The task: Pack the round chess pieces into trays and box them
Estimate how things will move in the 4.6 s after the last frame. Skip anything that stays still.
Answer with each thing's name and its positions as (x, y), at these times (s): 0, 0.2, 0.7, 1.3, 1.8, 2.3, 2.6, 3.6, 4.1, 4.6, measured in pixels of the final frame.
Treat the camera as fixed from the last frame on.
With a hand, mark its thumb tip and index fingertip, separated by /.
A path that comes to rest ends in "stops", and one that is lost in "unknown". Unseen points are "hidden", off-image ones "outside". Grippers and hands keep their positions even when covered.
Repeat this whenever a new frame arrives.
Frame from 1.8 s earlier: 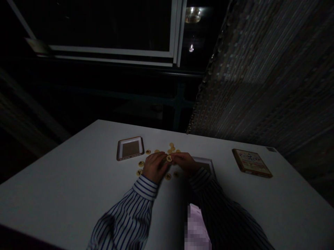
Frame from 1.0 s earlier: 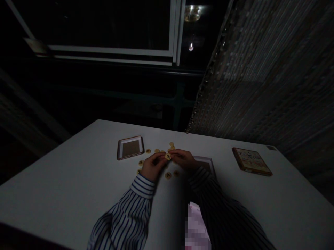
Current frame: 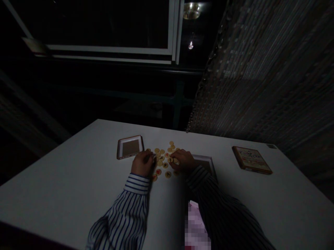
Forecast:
round wooden chess piece with red character: hidden hidden hidden hidden hidden hidden (159, 159) (158, 152) (160, 154) (163, 157)
left hand: (153, 156)/(153, 153) (156, 160)/(156, 157) (159, 164)/(158, 160) (160, 165)/(159, 161) (161, 165)/(160, 160) (161, 165)/(160, 160) (161, 160)/(160, 156) (156, 152)/(158, 150) (158, 154)/(160, 151) (162, 155)/(164, 155)

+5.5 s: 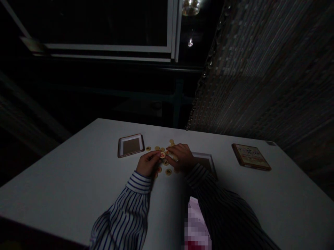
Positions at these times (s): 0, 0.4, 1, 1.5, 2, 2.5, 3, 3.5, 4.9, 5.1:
round wooden chess piece with red character: (162, 155) (163, 155) (172, 157) (185, 152) (188, 156) (189, 159) (189, 160) (190, 159) hidden hidden
left hand: (162, 153)/(162, 152) (162, 153)/(162, 151) (173, 156)/(172, 154) (184, 151)/(183, 149) (187, 156)/(187, 154) (190, 158)/(187, 156) (189, 159)/(186, 157) (190, 160)/(188, 157) (193, 176)/(195, 163) (192, 176)/(195, 163)
right hand: (167, 157)/(166, 150) (171, 151)/(170, 146) (195, 150)/(192, 145) (195, 154)/(191, 151) (192, 157)/(188, 154) (191, 159)/(186, 158) (192, 159)/(188, 157) (190, 163)/(188, 157) (196, 165)/(196, 165) (194, 168)/(194, 166)

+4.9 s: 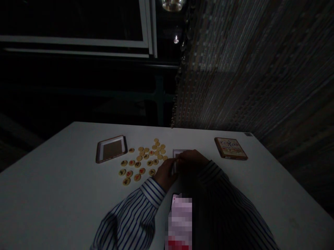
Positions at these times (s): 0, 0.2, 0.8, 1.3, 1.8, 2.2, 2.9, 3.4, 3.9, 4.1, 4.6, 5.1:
round wooden chess piece with red character: hidden hidden hidden hidden hidden hidden hidden (165, 155) (158, 146) (158, 146) (161, 149) (161, 149)
left hand: (176, 174)/(178, 160) (175, 173)/(178, 160) (176, 173)/(177, 156) (176, 172)/(177, 156) (177, 171)/(173, 155) (160, 158)/(158, 149) (167, 159)/(169, 154) (166, 157)/(167, 152) (159, 149)/(157, 146) (157, 149)/(157, 146) (160, 150)/(161, 150) (159, 150)/(160, 151)

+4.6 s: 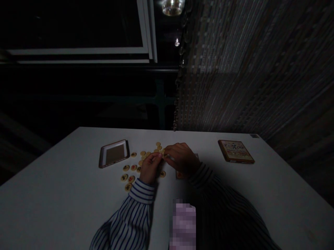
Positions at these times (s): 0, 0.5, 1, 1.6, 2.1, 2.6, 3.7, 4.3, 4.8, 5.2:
round wooden chess piece with red character: (162, 154) (162, 153) hidden hidden hidden hidden (154, 157) (152, 161) stops
left hand: (162, 155)/(162, 155) (160, 155)/(162, 156) (131, 153)/(134, 153) (125, 155)/(127, 153) (112, 153)/(114, 151) (137, 158)/(138, 154) (149, 165)/(149, 157) (153, 165)/(152, 158) (152, 164)/(152, 157) (152, 162)/(153, 158)
right hand: (165, 158)/(164, 154) (165, 160)/(164, 157) (166, 164)/(166, 162) (166, 166)/(168, 164) (160, 160)/(160, 157) (161, 165)/(161, 163) (156, 160)/(156, 157) stops

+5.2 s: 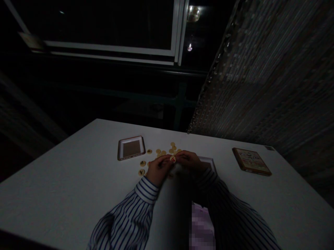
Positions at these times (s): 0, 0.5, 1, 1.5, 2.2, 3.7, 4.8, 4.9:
round wooden chess piece with red character: (173, 159) (171, 158) (170, 159) (172, 159) (181, 157) (185, 157) (196, 157) (196, 158)
left hand: (175, 161)/(173, 157) (172, 160)/(171, 156) (171, 160)/(170, 155) (174, 161)/(171, 157) (183, 159)/(179, 154) (188, 158)/(184, 153) (197, 158)/(194, 154) (197, 159)/(194, 154)
right hand: (176, 158)/(175, 158) (176, 159)/(175, 158) (179, 155)/(179, 155) (192, 156)/(190, 156) (197, 161)/(194, 160) (201, 159)/(197, 159) (204, 158)/(200, 158) (204, 159)/(200, 158)

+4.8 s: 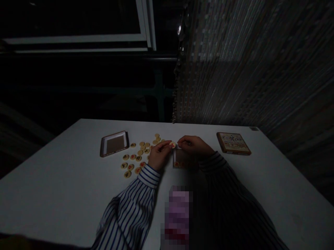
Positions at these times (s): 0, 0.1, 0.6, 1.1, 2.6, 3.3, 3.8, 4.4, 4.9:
round wooden chess piece with red character: (173, 145) (173, 146) (174, 149) (175, 149) (176, 151) (175, 149) (175, 149) (177, 153) hidden
left hand: (173, 146)/(172, 142) (173, 147)/(172, 142) (175, 149)/(174, 145) (175, 150)/(174, 147) (174, 150)/(174, 149) (173, 150)/(172, 148) (173, 150)/(172, 148) (172, 154)/(173, 151) (173, 156)/(175, 151)
right hand: (180, 145)/(178, 145) (180, 146)/(178, 146) (180, 145)/(178, 145) (178, 148)/(177, 148) (178, 150)/(175, 148) (176, 153)/(173, 147) (175, 152)/(174, 147) (178, 154)/(177, 151) (178, 156)/(178, 154)

